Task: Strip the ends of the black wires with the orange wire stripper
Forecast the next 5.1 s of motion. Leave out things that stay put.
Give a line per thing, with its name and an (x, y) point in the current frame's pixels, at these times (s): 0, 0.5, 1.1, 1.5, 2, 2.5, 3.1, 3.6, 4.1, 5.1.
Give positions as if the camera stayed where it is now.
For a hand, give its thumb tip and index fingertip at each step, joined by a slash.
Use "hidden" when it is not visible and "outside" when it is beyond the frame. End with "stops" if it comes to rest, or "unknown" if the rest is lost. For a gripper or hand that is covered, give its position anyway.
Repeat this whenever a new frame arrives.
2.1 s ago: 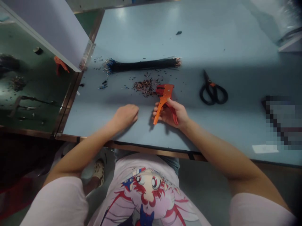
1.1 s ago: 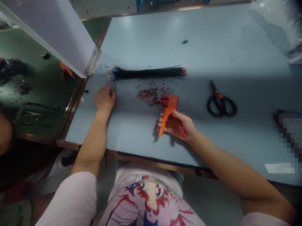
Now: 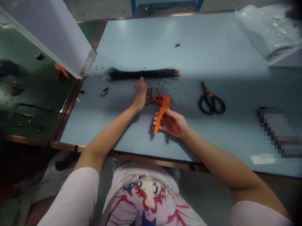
orange wire stripper: (164, 110) (164, 110) (164, 109) (163, 110) (163, 109) (163, 109) (164, 110) (164, 112) (163, 111) (159, 117)
single black wire: hidden hidden hidden hidden hidden hidden hidden (119, 112) (113, 120) (104, 122)
left hand: (142, 83)/(142, 76) (152, 87)/(151, 86) (141, 78)/(140, 74) (153, 69)/(151, 67) (169, 68)/(168, 70) (170, 57)/(169, 58) (165, 54)/(166, 55) (148, 116)/(152, 114) (143, 116)/(150, 113) (140, 109)/(141, 110)
right hand: (164, 109)/(158, 114) (164, 109)/(158, 114) (163, 110)/(157, 114) (163, 110)/(157, 113) (162, 109)/(157, 113) (161, 109)/(157, 113) (161, 110)/(157, 114) (164, 110)/(158, 114) (163, 111)/(157, 114) (158, 126)/(153, 126)

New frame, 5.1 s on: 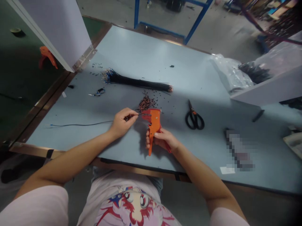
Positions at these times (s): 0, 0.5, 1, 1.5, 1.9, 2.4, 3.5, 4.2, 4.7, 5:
orange wire stripper: (155, 126) (153, 126) (155, 125) (154, 126) (153, 127) (153, 128) (165, 117) (157, 123) (154, 126) (154, 126)
single black wire: (97, 124) (96, 122) (93, 121) (95, 122) (96, 120) (95, 120) (90, 114) (97, 113) (103, 111) (103, 112)
left hand: (137, 116)/(138, 116) (138, 118)/(138, 119) (133, 112)/(130, 115) (137, 116)/(138, 117) (137, 118)/(139, 119) (137, 118)/(138, 121) (126, 117)/(125, 119) (133, 113)/(134, 113) (136, 118)/(137, 118) (137, 119)/(138, 119)
right hand: (154, 134)/(147, 134) (152, 135)/(147, 137) (156, 134)/(148, 134) (154, 136)/(147, 135) (151, 136)/(147, 138) (150, 135)/(148, 140) (166, 118)/(161, 124) (157, 129)/(151, 132) (153, 135)/(147, 137) (151, 134)/(148, 137)

